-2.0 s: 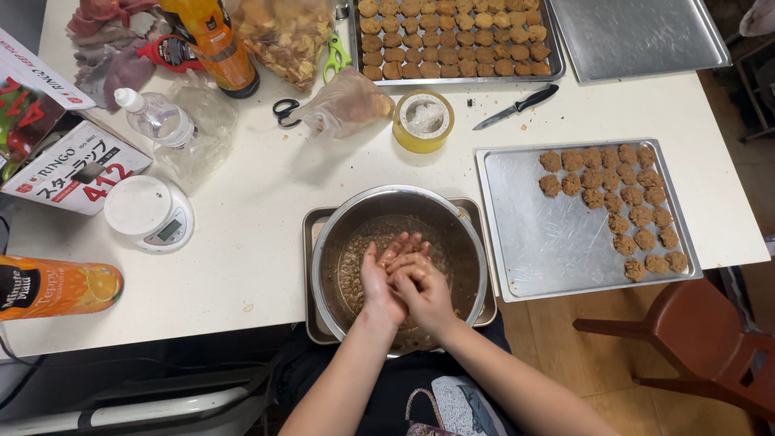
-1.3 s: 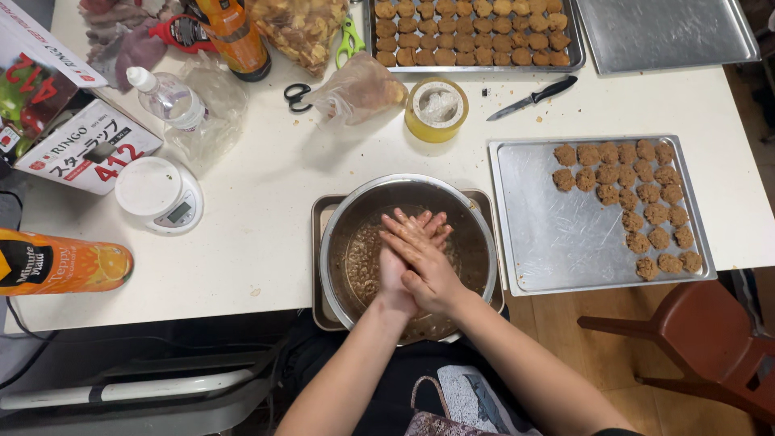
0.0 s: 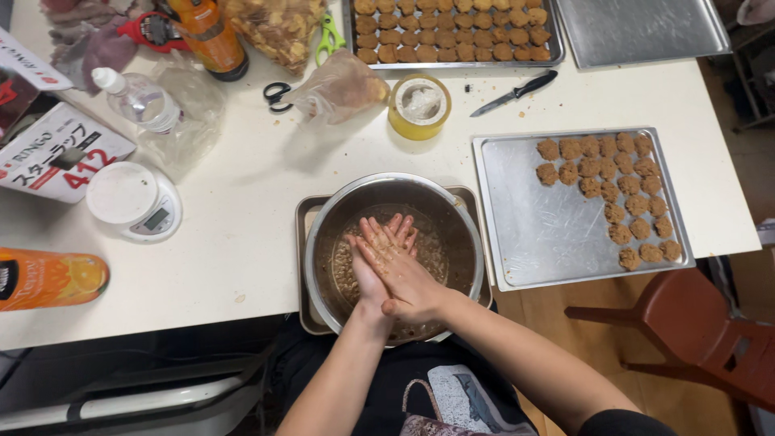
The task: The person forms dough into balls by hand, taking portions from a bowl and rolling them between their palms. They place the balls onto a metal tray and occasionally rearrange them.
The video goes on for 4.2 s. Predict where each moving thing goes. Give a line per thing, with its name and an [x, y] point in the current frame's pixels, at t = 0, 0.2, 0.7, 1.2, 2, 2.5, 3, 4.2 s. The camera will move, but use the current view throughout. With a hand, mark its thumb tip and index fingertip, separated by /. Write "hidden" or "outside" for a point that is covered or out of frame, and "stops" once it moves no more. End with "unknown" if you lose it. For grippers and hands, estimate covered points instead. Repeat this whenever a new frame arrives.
brown dough ball: hidden hidden [388, 267] hidden hidden [439, 254] [588, 215] [601, 212]
left hand: [348, 235]/[396, 215] [347, 236]/[398, 216] [342, 226]/[395, 205] [385, 227]/[393, 205] [440, 261]/[414, 214] [354, 233]/[370, 206] [350, 232]/[369, 212] [354, 215]/[377, 203]
right hand: [383, 308]/[360, 236] [382, 308]/[359, 237] [438, 245]/[419, 213] [422, 264]/[398, 258] [427, 264]/[402, 264] [464, 239]/[433, 239] [598, 206]/[585, 214] [515, 221]/[512, 210]

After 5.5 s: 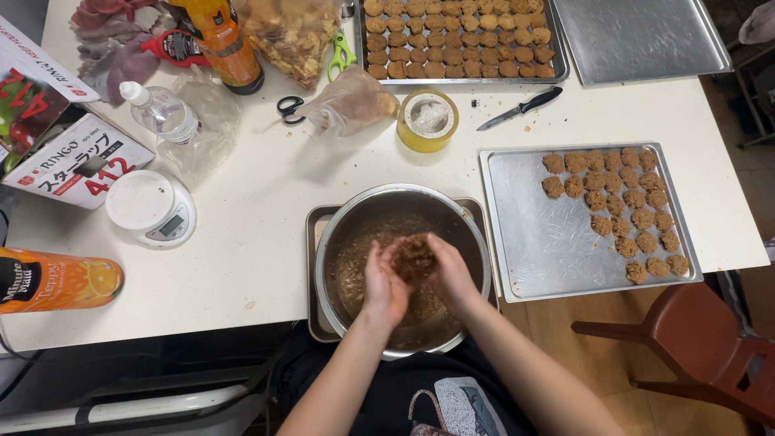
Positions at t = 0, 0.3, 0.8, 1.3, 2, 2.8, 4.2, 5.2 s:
brown dough ball: [413, 258] [404, 269] [410, 276] [412, 258] [425, 270] [415, 266] [401, 270] hidden
left hand: [374, 244]/[402, 243] [384, 240]/[407, 242] [389, 248]/[409, 254] [419, 252]/[425, 255] [395, 247]/[395, 231] [408, 255]/[413, 242] [386, 251]/[392, 241] [352, 248]/[390, 232]
right hand: [430, 235]/[409, 244] [415, 294]/[399, 267] [435, 250]/[422, 241] [438, 254]/[415, 258] [433, 245]/[423, 258] [427, 237]/[432, 267] [436, 259]/[428, 230] [393, 286]/[385, 278]

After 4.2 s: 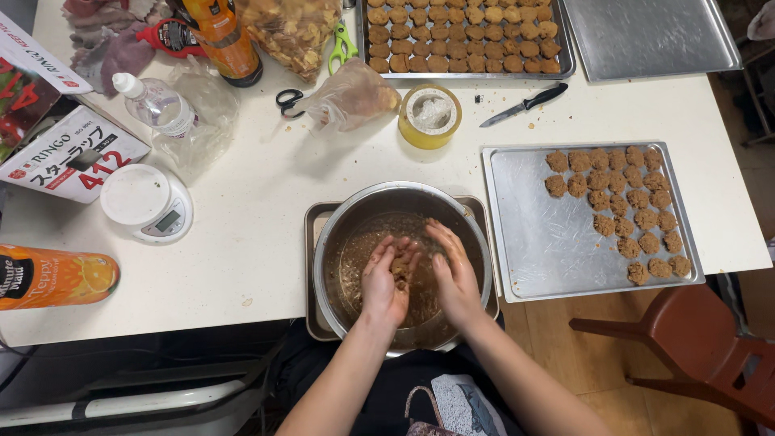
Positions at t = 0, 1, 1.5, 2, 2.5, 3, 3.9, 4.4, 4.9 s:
brown dough ball: [401, 268] hidden hidden hidden hidden [400, 283] [415, 275] [424, 270] [420, 265]
left hand: [385, 248]/[392, 238] [351, 246]/[390, 229] [361, 249]/[390, 236] [373, 252]/[407, 244] [367, 249]/[400, 244] [371, 249]/[388, 265] [363, 247]/[399, 229] [374, 247]/[403, 239] [381, 249]/[410, 244]
right hand: [437, 259]/[429, 229] [392, 285]/[384, 276] [443, 225]/[448, 261] [428, 231]/[434, 264] [400, 301]/[385, 278] [413, 293]/[409, 245] [383, 278]/[374, 265] [437, 235]/[417, 249] [436, 233]/[420, 259]

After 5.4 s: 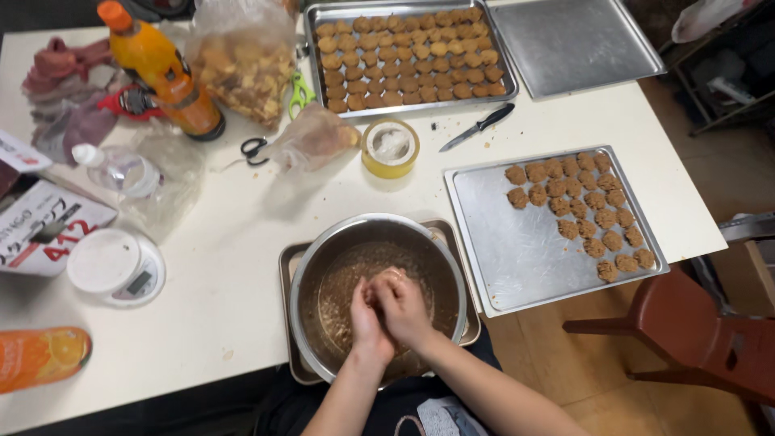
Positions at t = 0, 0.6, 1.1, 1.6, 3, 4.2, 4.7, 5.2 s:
brown dough ball: hidden hidden hidden hidden [375, 300] hidden hidden [414, 286]
left hand: [362, 280]/[393, 271] [374, 285]/[389, 269] [355, 277]/[391, 259] [336, 281]/[373, 253] [324, 272]/[368, 240] [334, 271]/[380, 244] [354, 264]/[377, 244] [346, 264]/[373, 238]
right hand: [381, 277]/[375, 295] [374, 321]/[363, 274] [372, 328]/[346, 276] [372, 343]/[349, 273] [383, 318]/[391, 269] [364, 337]/[347, 277] [427, 282]/[394, 279] [451, 262]/[410, 269]

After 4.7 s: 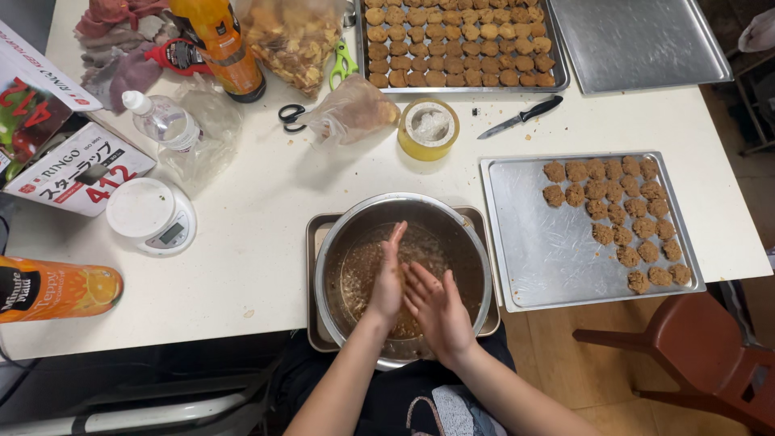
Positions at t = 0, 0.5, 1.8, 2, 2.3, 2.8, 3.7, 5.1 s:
brown dough ball: hidden [437, 270] [576, 215] stops
brown dough ball: hidden hidden hidden hidden hidden hidden [401, 279] [428, 264]
left hand: [378, 242]/[400, 225] [371, 241]/[398, 218] [367, 243]/[396, 237] [361, 243]/[391, 236] [351, 242]/[377, 230] [338, 255]/[356, 234] [379, 254]/[412, 250] [382, 254]/[403, 245]
right hand: [450, 269]/[414, 262] [476, 252]/[431, 254] [582, 216]/[577, 217] [582, 217]/[583, 216] [465, 235]/[457, 229] [352, 267]/[354, 267] [406, 284]/[394, 268] [443, 242]/[425, 250]

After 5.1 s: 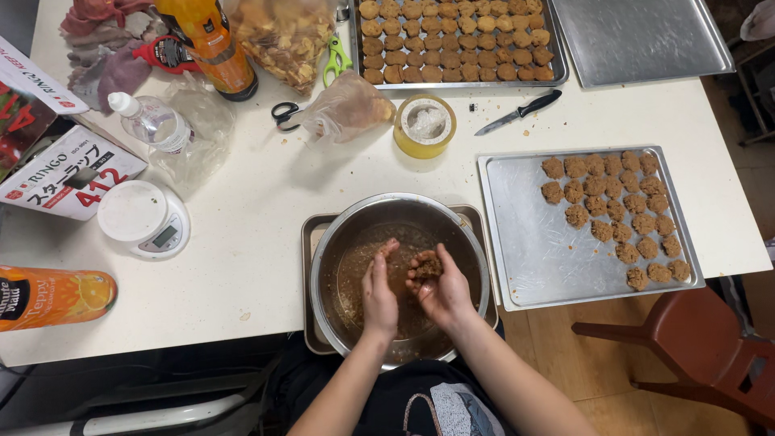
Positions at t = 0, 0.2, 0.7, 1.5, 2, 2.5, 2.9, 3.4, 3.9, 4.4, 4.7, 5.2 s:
brown dough ball: [426, 265] [415, 266] [414, 268] [413, 271] [406, 280] [401, 282] hidden hidden hidden hidden [400, 282] hidden
left hand: [379, 257]/[401, 247] [375, 257]/[403, 251] [378, 253]/[405, 249] [385, 253]/[413, 252] [376, 251]/[413, 250] [393, 263]/[402, 247] [380, 252]/[410, 242] [344, 257]/[390, 240] [353, 249]/[386, 237] [353, 249]/[387, 235] [378, 252]/[414, 252] [381, 250]/[408, 251]
right hand: [441, 243]/[422, 251] [423, 251]/[418, 242] [439, 234]/[438, 271] [432, 236]/[434, 268] [435, 258]/[395, 268] [428, 274]/[412, 255] [389, 267]/[385, 241] [382, 296]/[379, 287] [431, 238]/[423, 256] [434, 235]/[446, 270] [400, 261]/[395, 267] [375, 319]/[387, 260]

